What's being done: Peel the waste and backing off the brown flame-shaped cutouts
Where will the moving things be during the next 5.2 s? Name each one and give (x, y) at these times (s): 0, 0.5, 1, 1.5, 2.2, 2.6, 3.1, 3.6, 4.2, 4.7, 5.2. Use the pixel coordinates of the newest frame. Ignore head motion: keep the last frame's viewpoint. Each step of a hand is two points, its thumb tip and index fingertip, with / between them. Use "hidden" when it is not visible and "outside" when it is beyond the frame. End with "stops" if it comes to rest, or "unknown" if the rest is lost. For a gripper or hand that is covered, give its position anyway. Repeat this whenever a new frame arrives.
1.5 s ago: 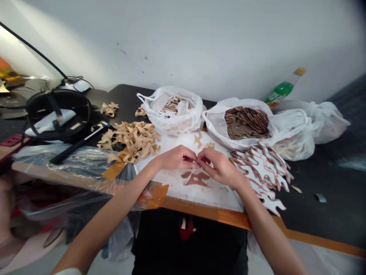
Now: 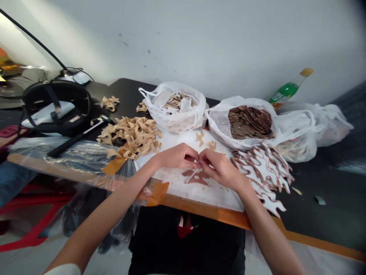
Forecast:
white flame-shaped adhesive piece: (194, 171) (195, 159) (198, 157) (199, 156) (195, 168) (192, 170) (195, 167) (195, 151) (190, 143) stops
tan backing paper: (192, 175) (193, 165) (195, 162) hidden hidden hidden hidden (194, 164) (193, 157) (189, 154) (191, 158)
left hand: (200, 168)/(197, 170) (201, 156)/(202, 158) (203, 159)/(201, 162) (202, 160)/(201, 163) (199, 168)/(195, 170) (198, 170)/(195, 172) (200, 163)/(199, 167) (198, 151)/(200, 153) (191, 140)/(193, 141) (194, 139)/(195, 144) (194, 140)/(196, 142)
right hand: (202, 163)/(203, 166) (207, 154)/(206, 155) (205, 155)/(203, 155) (204, 155)/(203, 157) (201, 163)/(200, 165) (199, 165)/(201, 167) (202, 163)/(201, 165) (202, 164)/(201, 168) (198, 170)/(196, 175) (193, 165)/(196, 153) (196, 165)/(191, 165)

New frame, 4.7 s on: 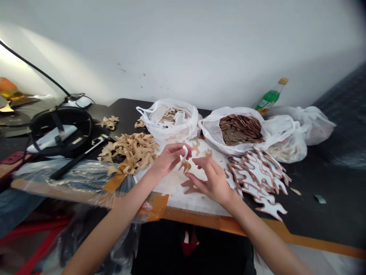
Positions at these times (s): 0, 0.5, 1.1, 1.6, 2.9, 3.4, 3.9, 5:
white flame-shaped adhesive piece: (185, 152) (186, 153) (163, 141) (159, 222) (202, 188) (203, 194) (199, 192) (195, 186)
tan backing paper: (185, 165) (187, 168) (176, 184) (140, 143) hidden hidden hidden hidden
left hand: (188, 151)/(189, 154) (188, 151)/(191, 153) (165, 132)/(165, 133) (153, 215)/(150, 195) (197, 192)/(202, 186) (194, 197)/(199, 191) (196, 195)/(197, 186) (191, 189)/(194, 184)
right hand: (190, 175)/(191, 163) (192, 174)/(187, 175) (182, 186)/(181, 188) (140, 149)/(144, 144) (215, 184)/(214, 190) (216, 190)/(215, 196) (205, 200)/(201, 189) (200, 192)/(200, 188)

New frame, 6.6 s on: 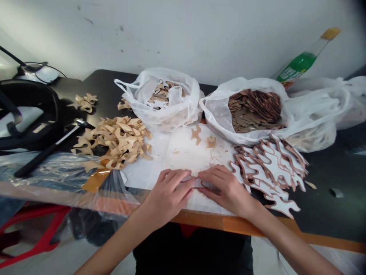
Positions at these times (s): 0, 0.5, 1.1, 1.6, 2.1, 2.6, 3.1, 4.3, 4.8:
brown flame-shaped cutout: (196, 184) (196, 184) (196, 184) (196, 184) (184, 215) hidden hidden hidden hidden
white flame-shaped adhesive piece: (196, 183) (199, 183) (192, 183) (192, 183) (183, 216) hidden hidden hidden hidden
brown flame-shaped cutout: hidden hidden hidden hidden hidden hidden hidden (243, 124) (193, 185)
white flame-shaped adhesive piece: hidden hidden hidden hidden hidden hidden (161, 90) (176, 140) (190, 153)
left hand: (191, 191)/(197, 181) (196, 213)/(200, 187) (194, 218)/(197, 188) (179, 215)/(183, 191) (168, 173)/(175, 165) (162, 107)/(162, 102) (162, 97)/(157, 90) (181, 146)/(174, 144) (190, 152)/(187, 146)
right hand: (201, 190)/(197, 179) (201, 189)/(197, 179) (197, 211)/(194, 180) (209, 207)/(204, 182) (193, 233)/(182, 219) (277, 202)/(274, 193) (287, 142)/(279, 131) (265, 122)/(263, 123) (213, 172)/(209, 170)

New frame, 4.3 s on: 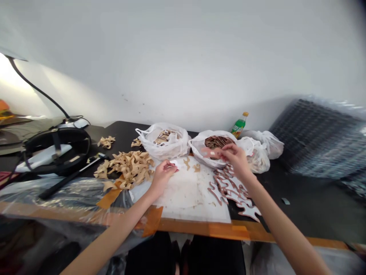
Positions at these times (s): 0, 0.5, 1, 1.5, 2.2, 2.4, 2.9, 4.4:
brown flame-shaped cutout: (212, 153) (186, 199) stops
white flame-shaped adhesive piece: (175, 163) (184, 172) (193, 164) (191, 168) (192, 166) (190, 172) (193, 174) (188, 167)
tan backing paper: hidden hidden hidden hidden (192, 166) (190, 173) (191, 181) (185, 177)
left hand: (178, 167)/(173, 167) (184, 170)/(182, 168) (192, 168)/(191, 166) (192, 170)/(190, 167) (187, 164)/(190, 163) (191, 168)/(192, 168) (194, 174)/(195, 175) (188, 166)/(187, 169)
right hand: (221, 151)/(222, 152) (198, 182)/(196, 182) (196, 168)/(195, 163) (191, 173)/(190, 170) (196, 168)/(195, 169) (193, 172)/(192, 174) (196, 169)/(193, 165) (193, 184)/(188, 183)

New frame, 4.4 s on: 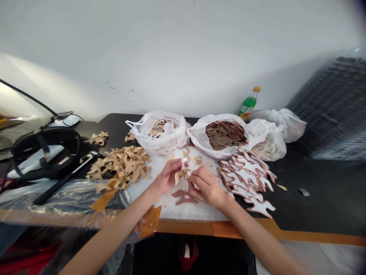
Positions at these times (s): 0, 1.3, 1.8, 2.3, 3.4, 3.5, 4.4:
white flame-shaped adhesive piece: (184, 163) (177, 153) (107, 139) (120, 168) (178, 173) (178, 175) (187, 198)
tan backing paper: (182, 175) (183, 175) (158, 171) hidden (170, 161) stops
left hand: (183, 163)/(184, 165) (179, 155)/(179, 158) (103, 137)/(106, 140) (107, 166)/(109, 164) (176, 176)/(174, 178) (176, 178)/(175, 179) (186, 202)/(188, 196)
right hand: (190, 184)/(185, 184) (186, 189)/(182, 188) (157, 171)/(159, 172) (151, 163)/(158, 166) (181, 185)/(180, 177) (182, 186)/(181, 179) (191, 203)/(188, 193)

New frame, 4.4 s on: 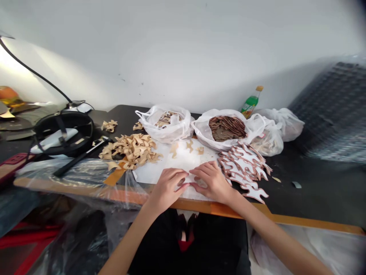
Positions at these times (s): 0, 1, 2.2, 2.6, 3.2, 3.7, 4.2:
left hand: (188, 182)/(190, 176) (185, 183)/(188, 168) (182, 181)/(186, 179) stops
right hand: (192, 183)/(190, 174) (194, 183)/(190, 177) (194, 184)/(191, 180) (193, 184)/(191, 180) (193, 184)/(191, 180) (193, 183)/(191, 180) (194, 191)/(190, 178)

